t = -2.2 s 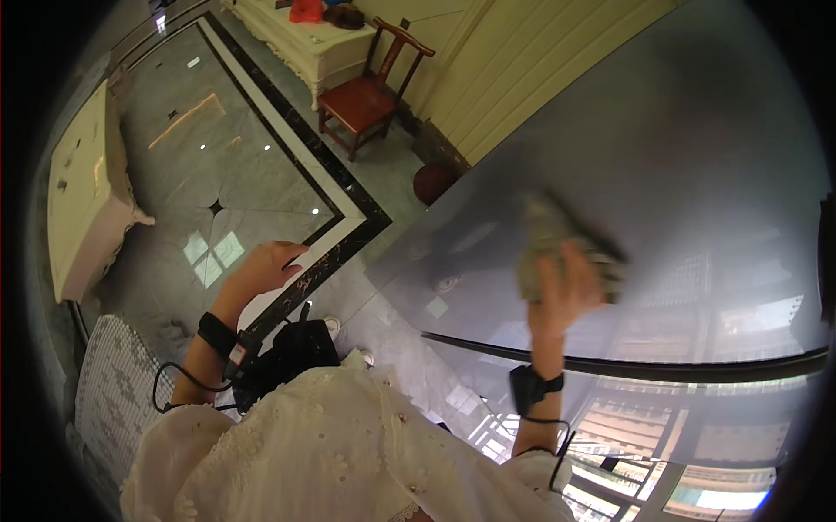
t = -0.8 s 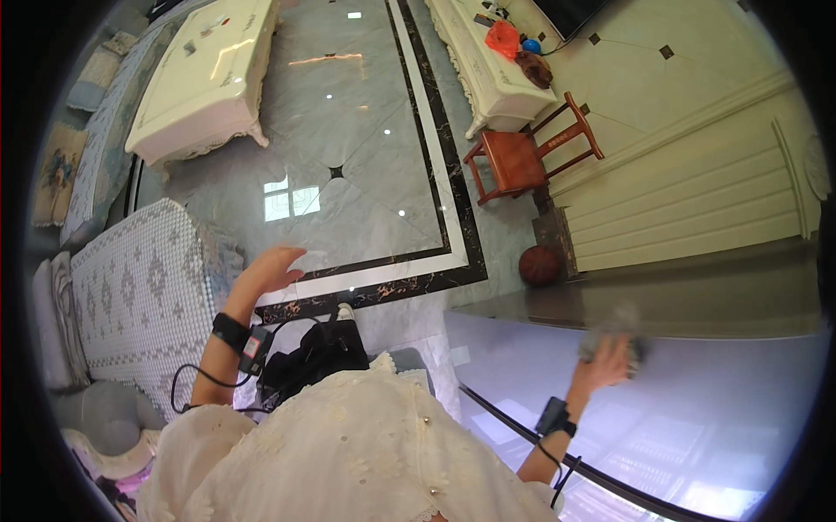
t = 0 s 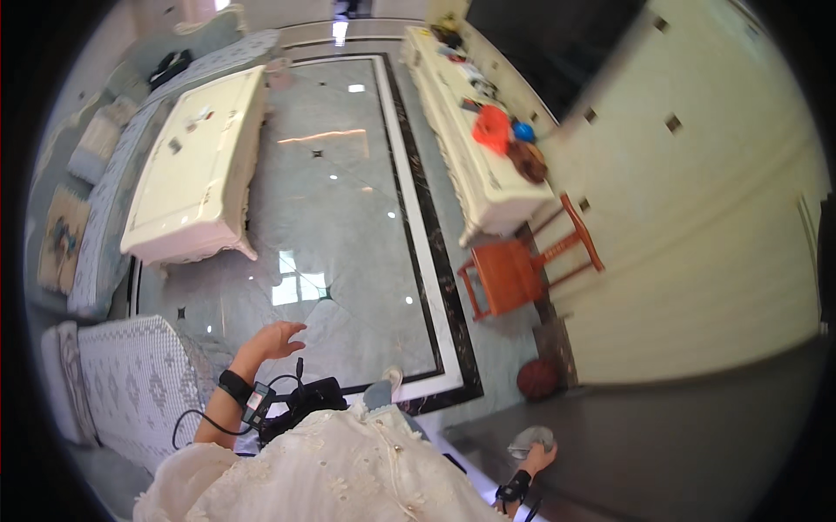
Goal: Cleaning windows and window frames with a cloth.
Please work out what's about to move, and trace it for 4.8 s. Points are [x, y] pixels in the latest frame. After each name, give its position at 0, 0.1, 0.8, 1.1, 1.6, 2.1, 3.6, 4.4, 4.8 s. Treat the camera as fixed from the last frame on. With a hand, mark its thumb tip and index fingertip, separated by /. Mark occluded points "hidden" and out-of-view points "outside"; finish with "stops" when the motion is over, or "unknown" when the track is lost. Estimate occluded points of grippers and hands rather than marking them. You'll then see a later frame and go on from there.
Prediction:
gray-green cleaning cloth: [530, 442] [521, 412] [379, 209] [361, 172] [239, 142] [221, 187] [167, 258] [192, 338] [202, 396]
left hand: [301, 347]/[302, 328] [300, 331]/[301, 313] [249, 272]/[245, 265] [228, 275]/[227, 274] [247, 268]/[243, 272] [238, 314]/[234, 319] [160, 337]/[164, 346] [277, 413]/[282, 419] [306, 506]/[312, 507]
right hand: [534, 442]/[547, 433] [529, 410]/[533, 405] [399, 209]/[388, 201] [366, 171]/[361, 172] [253, 130]/[244, 136] [219, 177]/[219, 183] [166, 254]/[167, 258] [187, 335]/[185, 336] [210, 395]/[205, 388]

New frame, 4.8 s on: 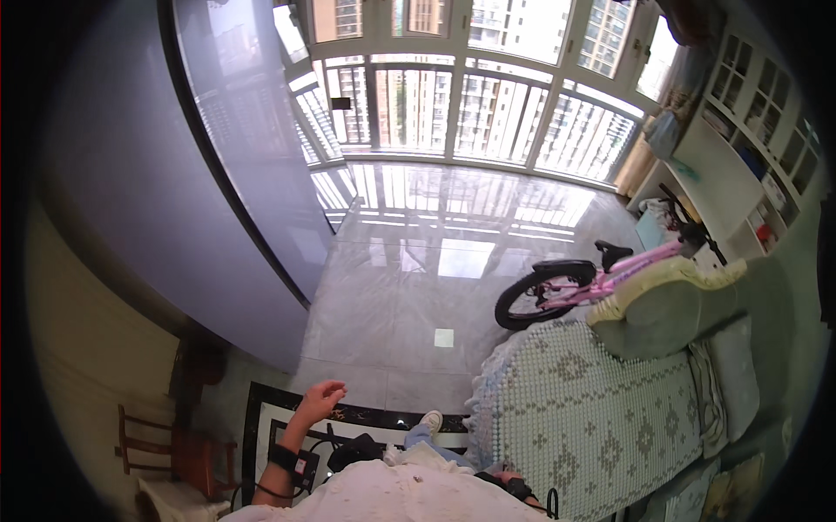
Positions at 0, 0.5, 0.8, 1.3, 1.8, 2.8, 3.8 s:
gray-green cleaning cloth: [502, 470] [449, 296] [444, 228] [445, 161] [370, 97] [286, 41] [264, 83]
left hand: [340, 393]/[341, 388] [340, 292]/[343, 289] [331, 232]/[333, 232] [353, 154]/[356, 154] [331, 123]/[330, 123] [255, 93]/[245, 105] [255, 97]/[251, 102]
right hand: [488, 473]/[497, 476] [464, 296]/[462, 298] [464, 216]/[457, 214] [461, 152]/[451, 154] [381, 89]/[371, 95] [288, 54]/[282, 44] [277, 90]/[271, 87]

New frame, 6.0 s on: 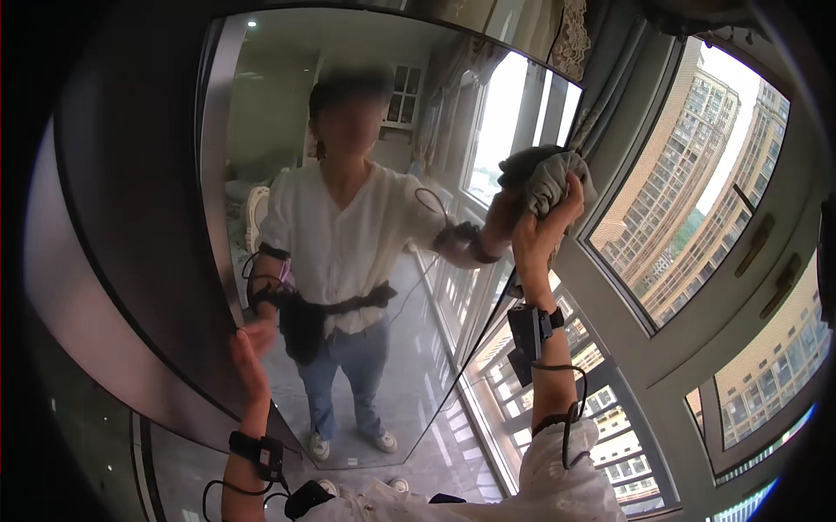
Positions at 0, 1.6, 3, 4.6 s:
gray-green cleaning cloth: [556, 181] [379, 337] [414, 318] [389, 413]
left hand: [238, 333]/[251, 332] [232, 340]/[247, 323] [265, 329]/[266, 324] [249, 336]/[249, 328]
right hand: [538, 205]/[569, 175] [383, 364]/[376, 345] [444, 330]/[437, 307] [387, 425]/[386, 416]

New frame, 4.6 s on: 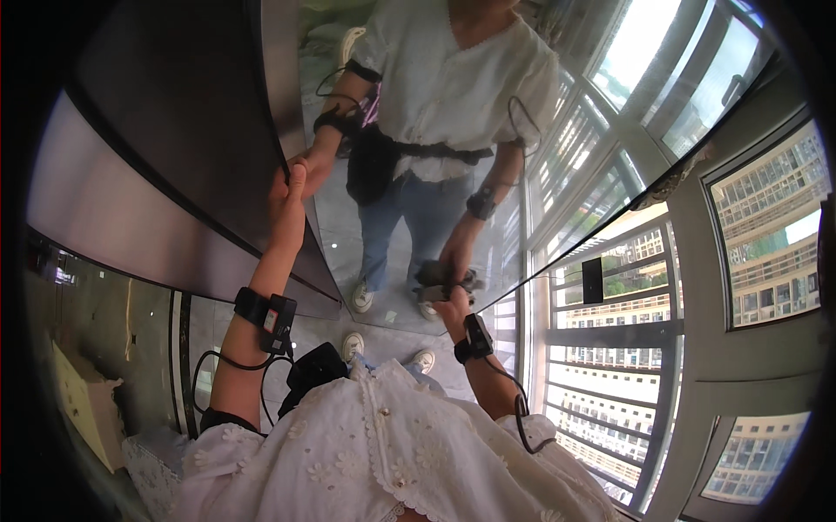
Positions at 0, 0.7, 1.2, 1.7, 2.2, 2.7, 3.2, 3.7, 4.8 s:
gray-green cleaning cloth: [444, 287] [666, 109] [592, 222] [544, 244] [579, 220] [514, 345] [623, 470] [701, 448] [647, 401]
left hand: [297, 168]/[303, 159] [301, 165]/[309, 157] [275, 165]/[284, 158] [271, 165]/[278, 158] [271, 163]/[280, 154] [311, 162]/[302, 159] [464, 268]/[467, 242] [581, 388]/[597, 376] [663, 387]/[655, 401]
right hand: [436, 300]/[440, 290] [608, 136]/[657, 132] [577, 235]/[622, 237] [531, 275]/[551, 269] [566, 248]/[588, 240] [521, 354]/[520, 344] [624, 470]/[633, 469] [678, 452]/[695, 449] [735, 419]/[738, 415]

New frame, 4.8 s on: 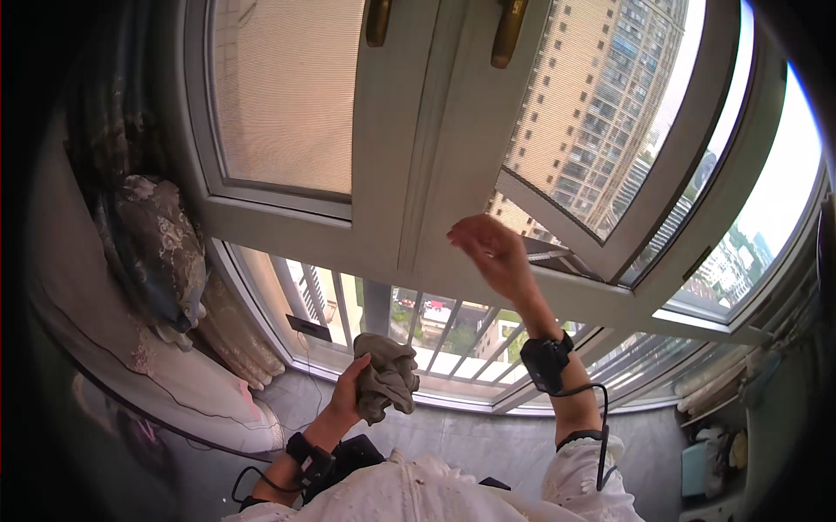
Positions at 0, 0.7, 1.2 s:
gray-green cleaning cloth: [385, 376] [540, 397] [664, 301]
left hand: [371, 355]/[397, 356] [522, 398]/[533, 376] [551, 316]/[557, 282]
right hand: [458, 241]/[456, 231] [545, 400]/[560, 381] [641, 314]/[664, 298]

